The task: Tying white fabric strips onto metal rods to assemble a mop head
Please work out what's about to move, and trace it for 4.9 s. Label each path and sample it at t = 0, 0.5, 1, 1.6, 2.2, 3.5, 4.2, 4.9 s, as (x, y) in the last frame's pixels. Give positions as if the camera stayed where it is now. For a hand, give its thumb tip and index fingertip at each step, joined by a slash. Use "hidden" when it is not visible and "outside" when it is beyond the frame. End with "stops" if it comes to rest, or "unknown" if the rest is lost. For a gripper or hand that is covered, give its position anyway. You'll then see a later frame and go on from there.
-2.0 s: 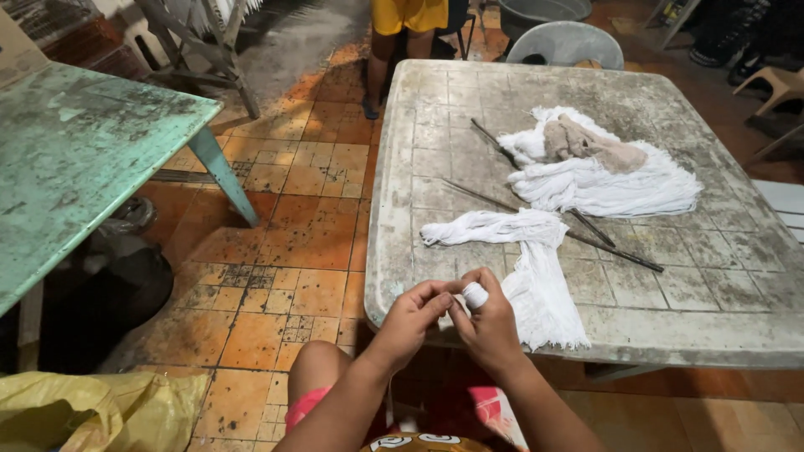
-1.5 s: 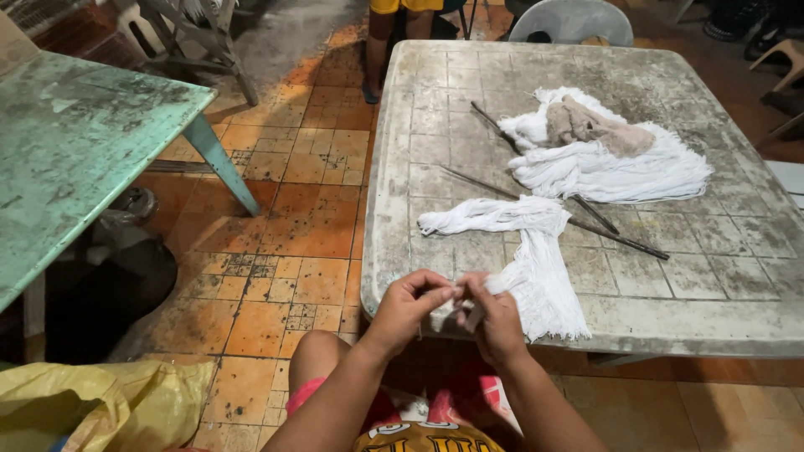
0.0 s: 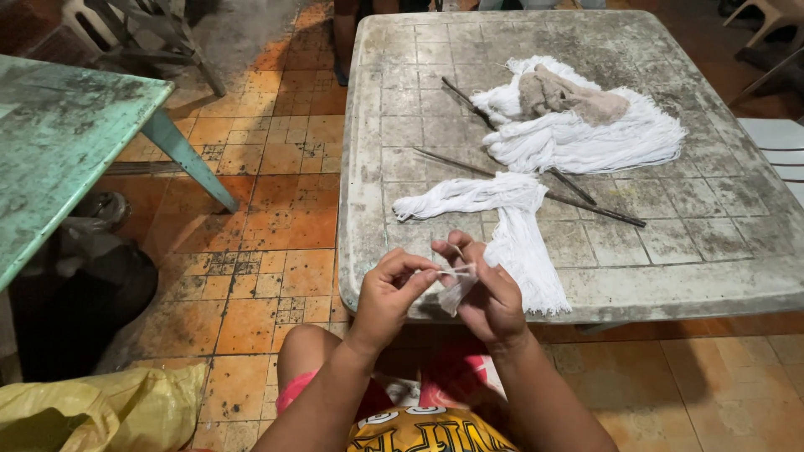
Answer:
small bunch of tied white strings: (456, 286) (544, 257) (470, 217) (447, 226) (450, 226) (461, 243) (700, 273) (487, 306)
loose white string: hidden hidden hidden hidden (332, 200) (384, 233) (245, 212) (437, 216)
left hand: (436, 273)/(436, 266) (451, 277)/(452, 272) (398, 221)/(397, 215) (369, 221)/(369, 219) (286, 207)/(295, 212) (432, 234)/(433, 232) (182, 226)/(185, 227) (469, 196)/(479, 199)
right hand: (479, 261)/(473, 275) (599, 218)/(581, 178) (445, 224)/(442, 209) (424, 242)/(433, 203) (425, 242)/(437, 202) (435, 239)/(434, 245) (795, 243)/(794, 248) (480, 290)/(481, 283)

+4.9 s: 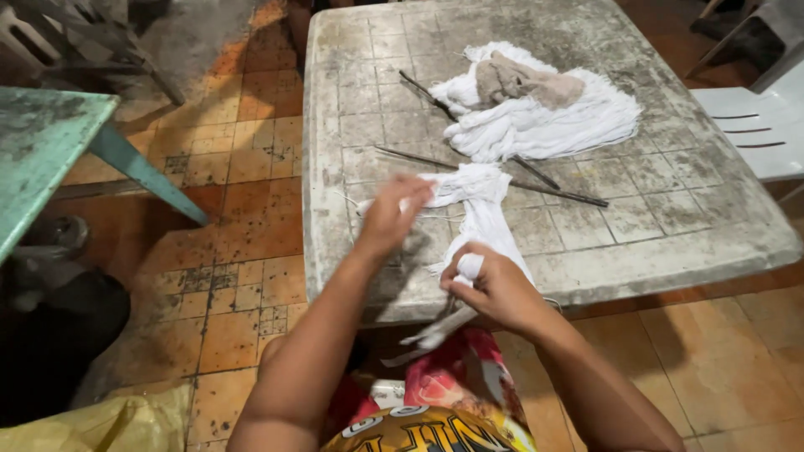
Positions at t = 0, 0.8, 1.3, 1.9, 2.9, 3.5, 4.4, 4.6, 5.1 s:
small bunch of tied white strings: (455, 308) (456, 292) (461, 300) (465, 300) (512, 275) (436, 279) (414, 320) (429, 286) (433, 284)
loose white string: (400, 220) (416, 261) (410, 260) (404, 259) (410, 258) (384, 273) (400, 268) stops
left hand: (429, 197)/(440, 198) (391, 260)/(399, 261) (362, 261)/(356, 264) (343, 259)/(338, 255) (342, 272)/(334, 270) (414, 277)/(418, 248) (395, 267)/(394, 262) (394, 271)/(392, 265) (398, 270)/(398, 268)
right hand: (446, 292)/(447, 285) (464, 238)/(462, 238) (480, 232)/(479, 228) (491, 226)/(488, 225) (523, 221)/(521, 222) (408, 275)/(402, 272) (407, 272)/(407, 271) stops

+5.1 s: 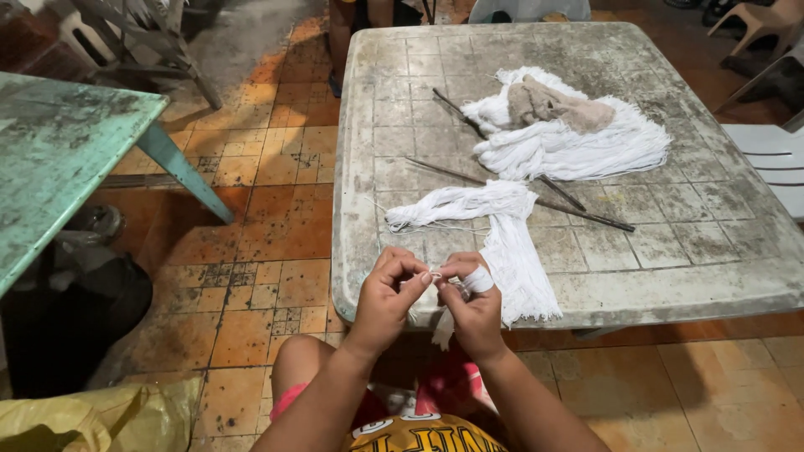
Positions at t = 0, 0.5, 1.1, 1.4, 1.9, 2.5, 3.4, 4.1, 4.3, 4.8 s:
small bunch of tied white strings: (462, 291) (451, 303) (668, 307) (566, 278) (476, 302) (462, 312) (489, 311) (489, 312) (493, 302) (488, 290)
loose white string: (448, 230) (448, 230) (459, 229) (467, 235) (443, 254) (454, 262) (446, 246) (440, 266) (439, 266) (387, 269)
left hand: (429, 274)/(429, 273) (437, 277)/(436, 270) (450, 232)/(448, 230) (462, 232)/(455, 231) (442, 252)/(442, 252) (443, 262)/(436, 268) (397, 256)/(393, 252) (389, 278)/(380, 277) (384, 281)/(377, 279) (313, 257)/(306, 254)
right hand: (439, 278)/(441, 273) (464, 284)/(446, 252) (671, 286)/(733, 244) (541, 262)/(549, 234) (458, 259)/(449, 262) (473, 253)/(471, 263) (526, 235)/(524, 236) (516, 236)/(516, 239) (503, 241)/(504, 242) (460, 259)/(466, 256)

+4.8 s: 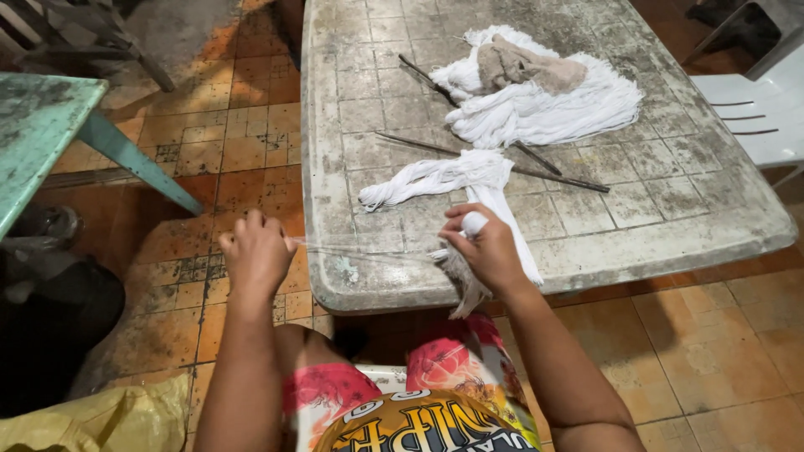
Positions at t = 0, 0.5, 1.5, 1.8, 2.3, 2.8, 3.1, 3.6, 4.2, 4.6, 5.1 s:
small bunch of tied white strings: (470, 264) (455, 254) (422, 289) (441, 269) (447, 264) (428, 272) (453, 245) (439, 245) (418, 258) (501, 233) (415, 190)
loose white string: (364, 250) (420, 245) (418, 245) (414, 239) (416, 242) (414, 250) hidden hidden hidden hidden hidden
left hand: (286, 244)/(279, 241) (433, 249)/(434, 221) (418, 247)/(417, 239) (407, 243)/(408, 238) (412, 244)/(409, 240) (415, 246)/(413, 241) (423, 267)/(427, 262) (440, 278)/(431, 263) (382, 243)/(385, 246) (353, 234)/(344, 203) (378, 209)/(367, 206)
right hand: (439, 234)/(445, 230) (421, 244)/(427, 238) (413, 247)/(410, 245) (420, 240)/(419, 240) (420, 245)/(423, 235) (411, 299)/(402, 275) (415, 254)/(437, 183) (399, 264)/(461, 180) (405, 268)/(457, 183) (479, 196)/(538, 157) (399, 206)/(397, 194)

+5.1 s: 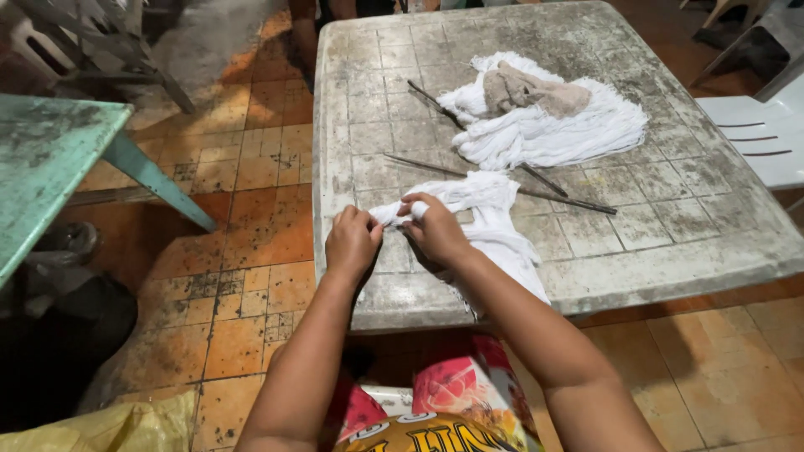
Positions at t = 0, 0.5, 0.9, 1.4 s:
small bunch of tied white strings: (420, 212) (401, 210) (406, 201) (408, 200)
left hand: (383, 230)/(373, 227) (371, 214)/(366, 215) (370, 212)/(367, 208) (349, 206)/(346, 203)
right hand: (404, 227)/(402, 215) (385, 219)/(389, 211) (387, 208)/(389, 205) (391, 221)/(392, 200)

